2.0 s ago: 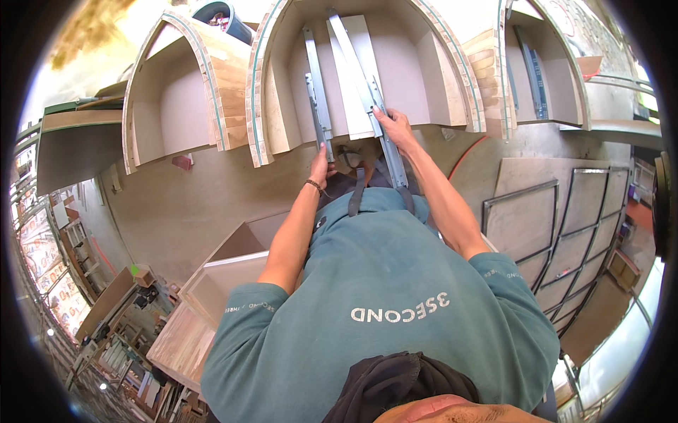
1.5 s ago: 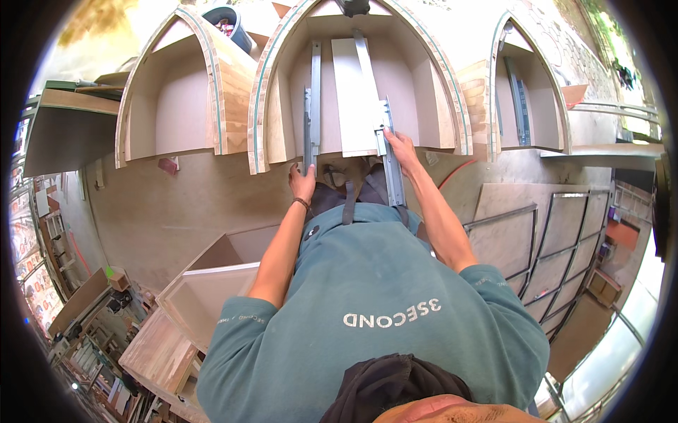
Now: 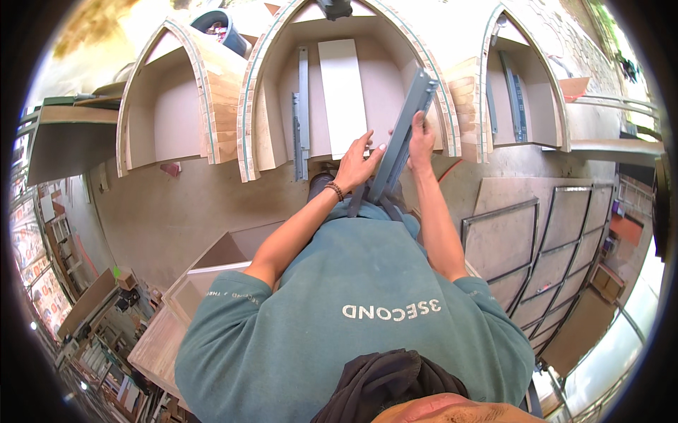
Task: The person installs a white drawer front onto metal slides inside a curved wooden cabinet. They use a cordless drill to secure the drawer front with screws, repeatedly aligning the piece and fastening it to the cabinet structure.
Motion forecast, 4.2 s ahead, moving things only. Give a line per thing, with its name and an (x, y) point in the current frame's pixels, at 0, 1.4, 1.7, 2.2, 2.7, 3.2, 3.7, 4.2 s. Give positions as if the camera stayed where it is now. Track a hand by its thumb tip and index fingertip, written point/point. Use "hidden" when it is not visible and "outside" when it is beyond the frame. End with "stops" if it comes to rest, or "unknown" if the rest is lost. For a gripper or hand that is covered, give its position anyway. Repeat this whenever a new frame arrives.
metal drawer slide: (403, 133) (357, 115) (338, 110) (315, 109) (309, 106) stops
metal drawer slide: (301, 113) (301, 106) (304, 107) (295, 129) (329, 110) (343, 158) (394, 126) (380, 105)
left hand: (385, 149)/(370, 132) (310, 140)/(285, 125) (313, 137)/(294, 133) (308, 149)/(289, 150) (312, 164)/(294, 147) (352, 171)/(375, 156) (342, 168)/(358, 138) (344, 162)/(363, 136)
right hand: (419, 114)/(404, 122) (365, 150)/(375, 140) (336, 137)/(350, 133) (312, 139)/(330, 128) (339, 131)/(354, 113) (374, 188)/(378, 162) (384, 129)/(400, 121) (373, 122)/(388, 117)

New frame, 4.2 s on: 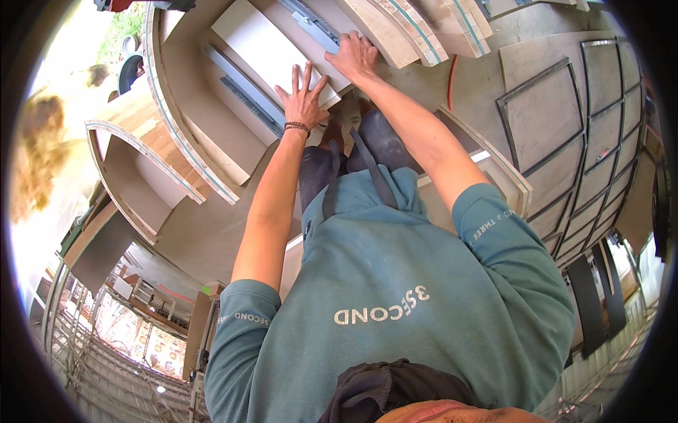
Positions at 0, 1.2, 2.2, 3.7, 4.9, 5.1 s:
metal drawer slide: (324, 35) (339, 52) (336, 40) (303, 25) (312, 40) (314, 40)
white rectangular board: (274, 54) (278, 60) (270, 56) (269, 70) stops
left hand: (323, 115)/(327, 77) (321, 117)/(298, 77) (319, 114)/(305, 67) stops
right hand: (328, 57)/(343, 41) (329, 99)/(332, 97) (353, 49)/(356, 46) (334, 49)/(343, 42) (344, 81)/(344, 49) (342, 68)/(348, 60)

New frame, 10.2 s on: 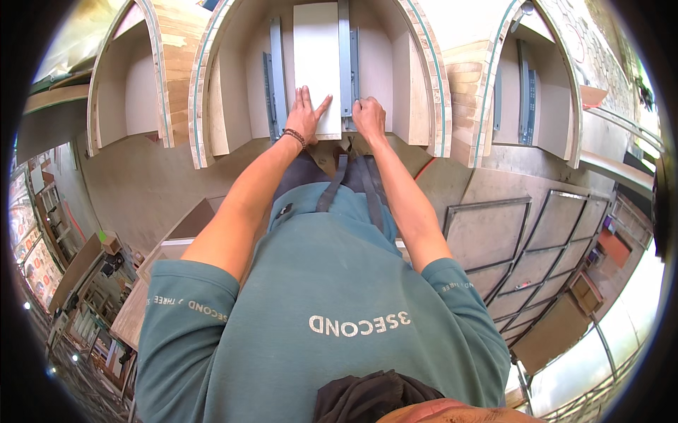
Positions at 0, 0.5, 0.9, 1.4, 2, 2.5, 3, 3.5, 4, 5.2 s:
metal drawer slide: (349, 68) (346, 70) (348, 79) (340, 85) stops
left hand: (312, 143)/(332, 94) (314, 142)/(332, 92) (312, 139)/(333, 91) (313, 128)/(313, 86) (271, 109)/(269, 99) (277, 99)/(281, 94) (283, 91)/(286, 88) (284, 92)/(284, 86) (285, 96)/(285, 88) (285, 98)/(284, 88)
right hand: (356, 102)/(359, 107) (358, 108)/(360, 104) (355, 104)/(358, 99) (372, 155)/(376, 148) (360, 159)/(363, 151) (356, 177)/(361, 171) (340, 171)/(345, 166) (317, 140)/(322, 137) (311, 142)/(318, 134) (315, 135)/(316, 129)

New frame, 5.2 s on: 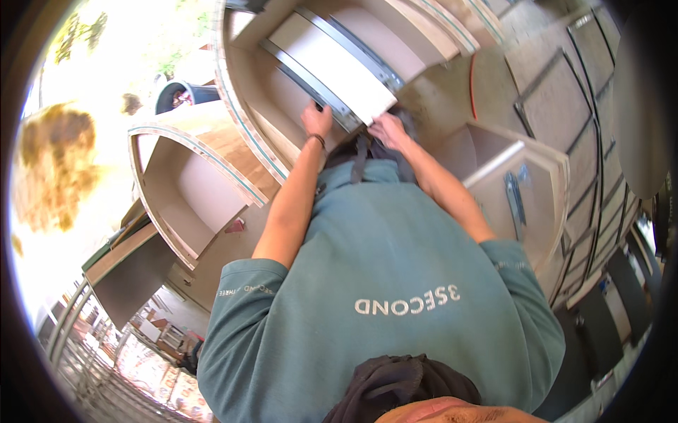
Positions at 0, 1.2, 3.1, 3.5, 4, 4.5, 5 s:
left hand: (326, 106)/(318, 102) (328, 106)/(319, 103) (334, 111)/(309, 109) (337, 116)/(327, 112) (337, 116)/(333, 115) stops
right hand: (372, 118)/(369, 114) (373, 115)/(370, 113) (413, 102)/(413, 101) (451, 119)/(451, 120) stops

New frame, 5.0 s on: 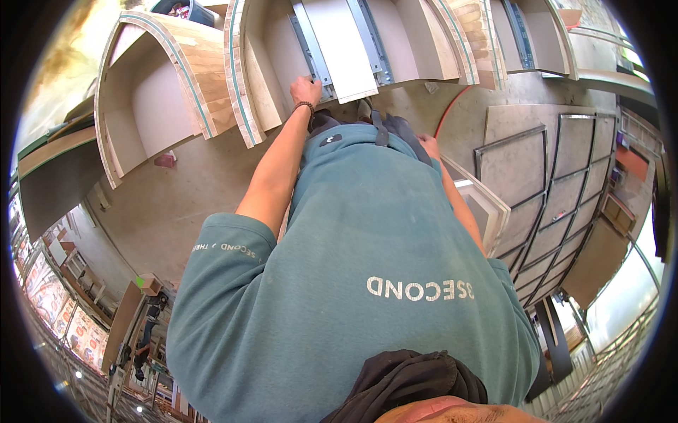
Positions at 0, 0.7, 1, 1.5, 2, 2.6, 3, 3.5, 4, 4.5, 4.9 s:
left hand: (318, 82)/(312, 83) (316, 81)/(312, 83) (317, 81)/(312, 84) (317, 81)/(312, 83) (317, 82)/(313, 82) (317, 84)/(314, 82) (313, 79)/(312, 67) (309, 74)/(304, 54) (308, 72)/(305, 57) (313, 70)/(304, 49) (348, 126)/(346, 121)
right hand: (414, 137)/(416, 137) (413, 137)/(416, 138) (414, 138)/(415, 138) (412, 135)/(414, 136) (413, 136)/(414, 136) (411, 134)/(414, 134) (413, 135)/(415, 134) (355, 103)/(355, 105) (350, 102)/(350, 102) (417, 161)/(416, 156) (450, 218)/(451, 215)

